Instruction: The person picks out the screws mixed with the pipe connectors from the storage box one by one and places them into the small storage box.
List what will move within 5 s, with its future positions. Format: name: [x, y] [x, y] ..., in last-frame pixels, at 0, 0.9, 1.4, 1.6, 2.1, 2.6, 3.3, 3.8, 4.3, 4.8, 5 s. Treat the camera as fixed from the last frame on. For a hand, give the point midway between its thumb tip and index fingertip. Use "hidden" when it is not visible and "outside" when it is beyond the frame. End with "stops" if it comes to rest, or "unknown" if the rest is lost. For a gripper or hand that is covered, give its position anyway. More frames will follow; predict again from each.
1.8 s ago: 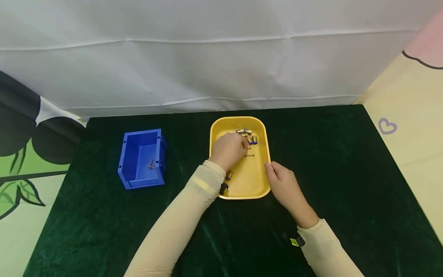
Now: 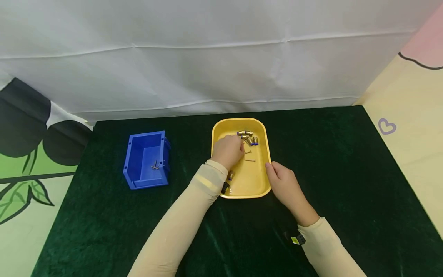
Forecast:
silver screw: [248, 152] [247, 144] [246, 138] [240, 140] [226, 139] [212, 141] [195, 144] [166, 143] [152, 147] hidden hidden
left hand: [234, 152] [238, 146] [232, 142] [227, 144] [214, 143] [200, 145] [184, 148] [157, 147] [142, 152] [145, 155] [158, 148]

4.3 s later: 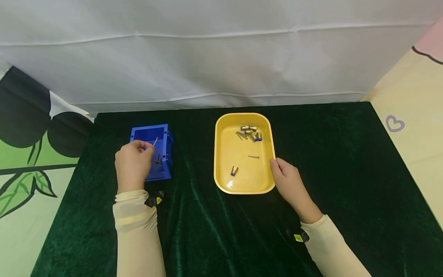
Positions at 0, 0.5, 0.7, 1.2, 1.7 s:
left hand: [144, 146] [147, 149] [161, 143] [208, 144] [231, 141]

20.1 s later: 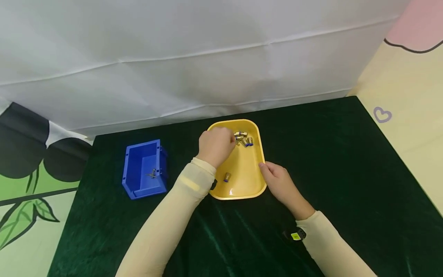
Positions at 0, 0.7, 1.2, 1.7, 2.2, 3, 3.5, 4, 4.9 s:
silver screw: hidden hidden hidden hidden [219, 149] [173, 160] [147, 166] hidden hidden
left hand: [225, 143] [224, 137] [224, 136] [226, 138] [212, 151] [151, 156] [140, 166] [143, 168] [166, 151]

